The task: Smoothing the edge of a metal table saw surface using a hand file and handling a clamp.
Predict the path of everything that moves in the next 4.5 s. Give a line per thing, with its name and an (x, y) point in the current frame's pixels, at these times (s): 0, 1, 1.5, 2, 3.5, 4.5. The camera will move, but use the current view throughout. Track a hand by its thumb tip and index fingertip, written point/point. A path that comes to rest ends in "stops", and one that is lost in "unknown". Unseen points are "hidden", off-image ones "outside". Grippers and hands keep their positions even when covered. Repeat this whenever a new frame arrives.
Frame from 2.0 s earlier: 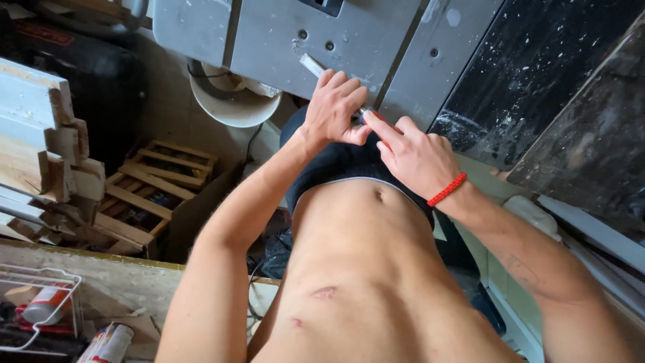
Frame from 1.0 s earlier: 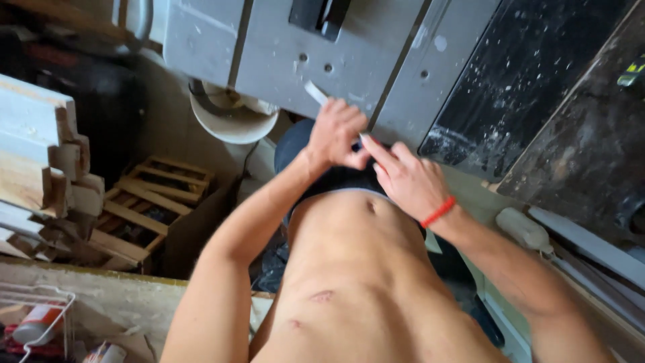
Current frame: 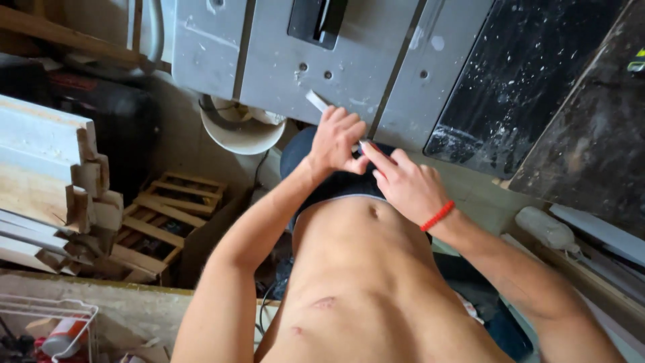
chisel with red and blue handle: (355, 138) (350, 132) (343, 125) (353, 135) stops
left hand: (373, 162)/(354, 141) (365, 159)/(348, 135) (361, 151)/(341, 129) (366, 164)/(351, 138) stops
right hand: (377, 172)/(362, 148) (370, 167)/(356, 143) (365, 161)/(350, 137) (371, 171)/(358, 148) stops

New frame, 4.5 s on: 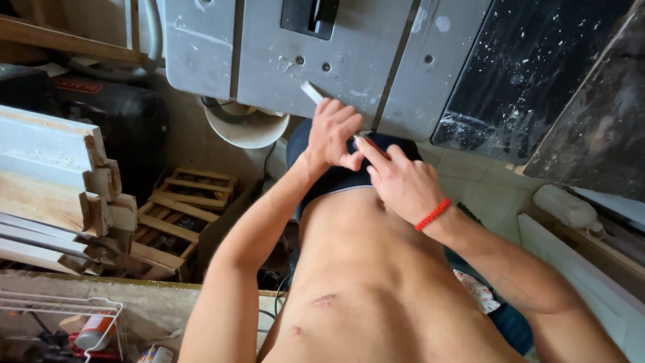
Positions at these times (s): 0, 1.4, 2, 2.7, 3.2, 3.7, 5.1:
chisel with red and blue handle: (351, 131) (344, 126) (343, 125) (355, 130) (379, 127) (376, 126) (371, 118)
left hand: (366, 161)/(349, 136) (362, 154)/(344, 131) (360, 155)/(343, 129) (372, 157)/(353, 133) (400, 154)/(380, 130) (397, 158)/(372, 130) (393, 149)/(366, 123)
right hand: (372, 168)/(356, 144) (368, 163)/(352, 136) (367, 161)/(349, 136) (378, 165)/(361, 141) (405, 167)/(389, 140) (401, 170)/(389, 145) (394, 156)/(381, 135)

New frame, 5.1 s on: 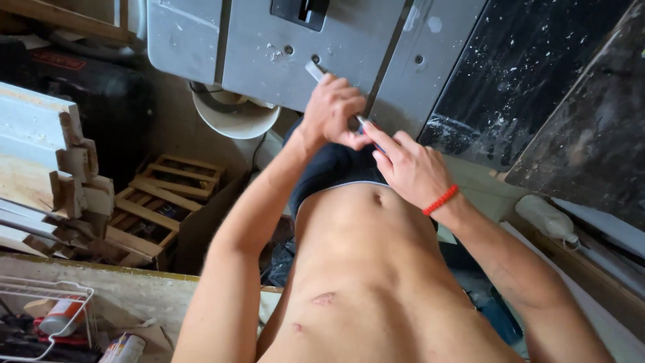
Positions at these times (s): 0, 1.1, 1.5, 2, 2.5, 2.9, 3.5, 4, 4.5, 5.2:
chisel with red and blue handle: (355, 113) (341, 117) (338, 110) (338, 115) (339, 111) (346, 116) (344, 113) (345, 115) (338, 108) (341, 114)
left hand: (375, 145)/(351, 117) (365, 139)/(338, 120) (361, 136)/(334, 114) (358, 143)/(334, 118) (360, 140)/(334, 115) (364, 139)/(339, 119) (367, 138)/(339, 116) (366, 139)/(341, 118) (360, 136)/(335, 110) (362, 136)/(335, 117)
right hand: (376, 153)/(364, 130) (367, 155)/(352, 132) (363, 149)/(348, 130) (360, 154)/(350, 139) (361, 149)/(350, 134) (368, 156)/(357, 124) (368, 149)/(357, 121) (369, 152)/(355, 121) (362, 141)/(351, 125) (362, 150)/(353, 121)

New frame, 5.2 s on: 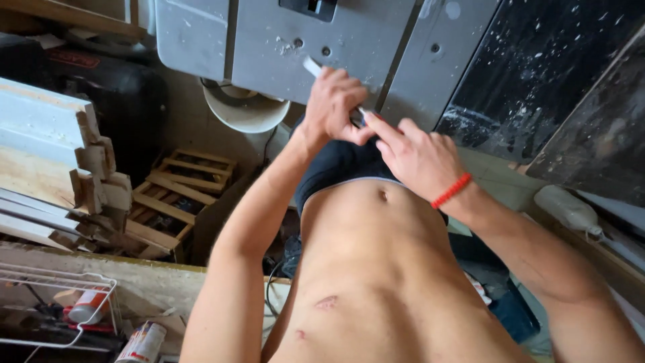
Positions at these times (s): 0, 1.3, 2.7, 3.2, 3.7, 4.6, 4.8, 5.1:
chisel with red and blue handle: (357, 108) (342, 102) (473, 116) (504, 112) (457, 105) (433, 95) stops
left hand: (380, 131)/(351, 111) (365, 127)/(334, 105) (388, 117)/(385, 73) (405, 122)/(410, 80) (487, 142)/(490, 115) (458, 100)/(428, 103) (456, 104)/(424, 110) (455, 100)/(423, 102)
right hand: (379, 145)/(369, 115) (369, 142)/(356, 113) (478, 169)/(495, 136) (495, 163)/(504, 147) (447, 159)/(456, 139) (424, 138)/(426, 127) (420, 143)/(421, 136) (419, 138)/(420, 127)

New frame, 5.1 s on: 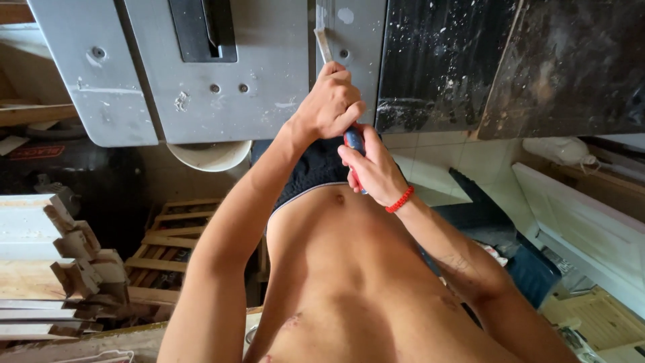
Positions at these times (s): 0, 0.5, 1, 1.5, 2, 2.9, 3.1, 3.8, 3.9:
chisel with red and blue handle: (342, 108) (342, 113) (340, 113) (336, 112) (332, 96) (333, 94) (333, 101) (334, 100) (336, 112)
left hand: (364, 103)/(339, 112) (364, 111)/(345, 122) (362, 110)/(341, 120) (359, 120)/(338, 125) (353, 106)/(335, 108) (351, 100)/(334, 104) (351, 109)/(334, 115) (356, 107)/(334, 112) (353, 116)/(336, 120)
right hand: (342, 148)/(345, 135) (341, 152)/(346, 135) (339, 151)/(343, 133) (336, 156)/(343, 139) (329, 139)/(333, 133) (326, 134)/(330, 128) (328, 145)/(332, 135) (329, 141)/(334, 132) (331, 150)/(336, 142)

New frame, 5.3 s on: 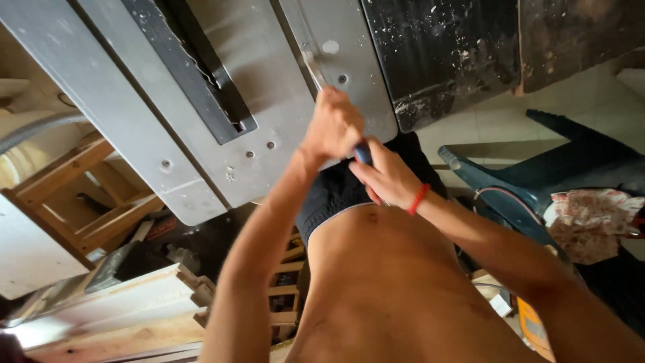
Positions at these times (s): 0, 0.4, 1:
chisel with red and blue handle: (347, 124) (351, 141) (350, 118)
right hand: (356, 167)/(359, 159) (357, 175)/(361, 166) (355, 153)/(356, 139)

